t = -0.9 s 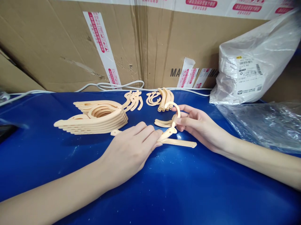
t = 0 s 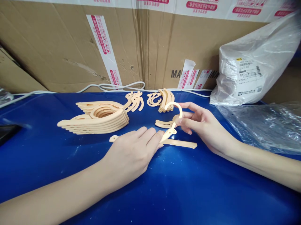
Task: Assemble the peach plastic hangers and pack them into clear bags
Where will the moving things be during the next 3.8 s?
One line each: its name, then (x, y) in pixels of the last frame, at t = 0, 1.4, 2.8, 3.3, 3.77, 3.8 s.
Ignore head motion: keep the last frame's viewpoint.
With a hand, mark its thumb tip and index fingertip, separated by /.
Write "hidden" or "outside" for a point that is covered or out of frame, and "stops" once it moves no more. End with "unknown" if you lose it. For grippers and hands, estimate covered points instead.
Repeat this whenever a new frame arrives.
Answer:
peach hanger arm with hook: (165, 136) (142, 141) (146, 149) (147, 147) (147, 149) (147, 150)
peach curved hanger arm: (178, 143) (175, 137) (173, 144) (174, 144) stops
left hand: (158, 142)/(161, 135) (152, 129)/(160, 136) (160, 137)/(164, 136) (161, 136)/(164, 139) (164, 138)/(165, 142) (165, 139)/(165, 142)
right hand: (176, 121)/(174, 110) (170, 144)/(169, 141) (169, 149)/(167, 141) stops

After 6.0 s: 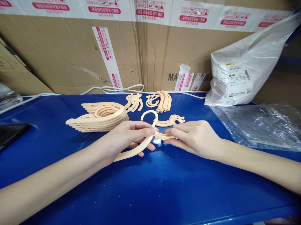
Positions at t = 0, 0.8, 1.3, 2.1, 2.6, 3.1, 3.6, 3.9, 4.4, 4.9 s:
peach hanger arm with hook: (145, 143) (146, 143) (145, 142) (144, 141) (143, 143) (145, 145) (164, 150) (170, 144) (174, 145) (184, 146)
peach curved hanger arm: (172, 137) (168, 141) (167, 142) (173, 134) (171, 131) (169, 126) (168, 116) (165, 123) (168, 128) (181, 130)
left hand: (161, 132)/(158, 133) (166, 132)/(158, 137) (158, 131)/(157, 138) (159, 143)/(150, 146) (160, 146)/(147, 149) (166, 153)/(151, 148) (160, 153)/(150, 152) (158, 143)/(153, 141) (156, 141)/(158, 139) (164, 138)/(165, 132)
right hand: (167, 141)/(170, 137) (166, 144)/(163, 139) (165, 145)/(169, 146) (162, 145)/(170, 128) (164, 148)/(163, 112) (169, 139)/(165, 133) (175, 128)/(167, 127) (176, 125)/(170, 128) (176, 128)/(167, 128) (184, 128)/(181, 131)

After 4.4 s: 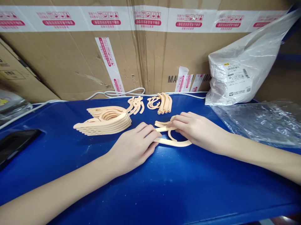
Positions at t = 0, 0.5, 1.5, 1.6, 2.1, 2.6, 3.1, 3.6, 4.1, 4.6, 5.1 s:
peach hanger arm with hook: (175, 144) (184, 145) (184, 146) (185, 145) (179, 144) (178, 147) (178, 152) (178, 145) (179, 146) (179, 147) (175, 142)
peach curved hanger arm: (169, 128) (181, 130) (182, 129) (183, 129) (179, 125) (178, 122) (179, 125) (181, 119) (181, 118) (182, 117) (178, 114)
peach hanger end clip: (164, 123) (164, 123) (167, 123) (163, 125) (148, 137) (145, 143) (154, 145) (153, 142) stops
left hand: (158, 141)/(160, 139) (165, 138)/(166, 132) (161, 125)/(159, 131) (157, 127)/(155, 132) (144, 140)/(144, 141) (139, 147)/(137, 152) (151, 146)/(149, 153) (158, 145)/(150, 151) (161, 150)/(157, 152) (164, 155)/(153, 150) (162, 147)/(149, 148)
right hand: (176, 128)/(168, 129) (184, 128)/(181, 131) (188, 147)/(188, 151) (188, 146)/(190, 150) (180, 143)/(179, 145) (180, 149)/(176, 147) (179, 158)/(180, 154) (178, 149)/(175, 145) (177, 150)/(171, 141) (177, 149)/(175, 144) (172, 144)/(171, 140)

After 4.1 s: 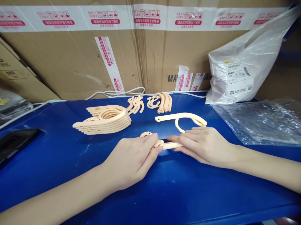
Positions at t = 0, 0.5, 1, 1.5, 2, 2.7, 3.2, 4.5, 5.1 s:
peach hanger arm with hook: (178, 144) (179, 145) (174, 140) (171, 133) (171, 137) (172, 140) (171, 140) (171, 145) (168, 141)
peach curved hanger arm: (180, 116) (181, 114) (177, 112) (175, 108) (174, 110) (174, 117) (174, 117) (165, 117) (173, 107)
peach hanger end clip: (150, 139) (151, 140) (153, 139) (151, 134) (149, 138) (153, 139) (152, 140) (148, 135) (155, 127)
left hand: (159, 147)/(156, 150) (162, 153)/(152, 148) (161, 145)/(148, 146) (154, 139)/(143, 141) (158, 145)/(143, 143) (157, 142)/(139, 142) (157, 142)/(141, 144) (154, 152)/(147, 155) (148, 136)/(155, 135)
right hand: (177, 148)/(170, 140) (176, 146)/(174, 142) (171, 142)/(171, 138) (168, 136)/(167, 132) (168, 140)/(168, 134) (170, 144)/(169, 143) (171, 144)/(171, 144) (178, 124)/(172, 125) (177, 119)/(175, 117)

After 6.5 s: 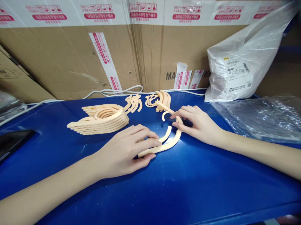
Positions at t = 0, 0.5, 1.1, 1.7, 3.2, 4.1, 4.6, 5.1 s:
peach hanger arm with hook: (166, 147) (167, 146) (164, 148) (159, 154) (154, 135) (150, 131) (145, 131) (143, 130)
peach curved hanger arm: (170, 111) (167, 115) (163, 127) (167, 132) (169, 150) (164, 148) (161, 150) (164, 140)
peach hanger end clip: (161, 139) (161, 142) (154, 137) (154, 138) (158, 125) (155, 125) (151, 123) (149, 122)
peach hanger end clip: hidden hidden hidden hidden hidden (140, 149) (140, 149) (147, 159)
left hand: (153, 151)/(161, 147) (149, 150)/(162, 149) (146, 141)/(137, 151) (145, 138)/(136, 146) (141, 140)/(148, 131) (153, 144)/(152, 142) (153, 142)/(147, 139) (153, 137)/(144, 136)
right hand: (173, 124)/(171, 121) (172, 128)/(169, 125) (172, 141)/(167, 137) (180, 159)/(167, 144) (173, 155)/(175, 146) (172, 150)/(169, 144) (172, 152)/(160, 146) (156, 181)/(144, 173)

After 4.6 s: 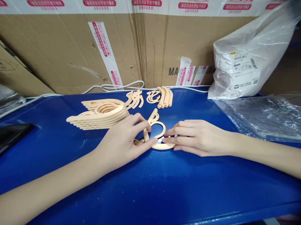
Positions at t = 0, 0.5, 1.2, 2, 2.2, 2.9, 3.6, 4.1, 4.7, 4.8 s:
peach hanger arm with hook: (148, 126) (145, 125) (141, 122) (144, 123) (144, 122) (143, 120) (142, 118) (138, 119) stops
peach curved hanger arm: (165, 146) (167, 136) (163, 135) (158, 139) (159, 140) (156, 144) (156, 145) (155, 145) (153, 142) (154, 142)
peach hanger end clip: (154, 118) (151, 117) (146, 114) (154, 120) (154, 119) (152, 116) (150, 115) (148, 117) (144, 119) (145, 118)
peach hanger end clip: (139, 142) (147, 154) (161, 172) hidden hidden (197, 118) (190, 128) (198, 128) (207, 127) (207, 127)
left hand: (156, 138)/(149, 135) (156, 132)/(147, 131) (153, 129)/(143, 131) (140, 132)/(149, 132) (145, 133)/(149, 128) (148, 129)/(155, 128) (161, 152)/(159, 142) (159, 149)/(154, 148) (158, 146)/(149, 150) (158, 146)/(149, 149)
right hand: (176, 149)/(163, 142) (160, 178)/(146, 170) (175, 150)/(164, 150) (182, 141)/(177, 136) (183, 144)/(177, 141) (182, 147)/(173, 149) (186, 131)/(185, 132) (182, 128)/(183, 132) (196, 139)/(195, 128) (198, 133)/(196, 125)

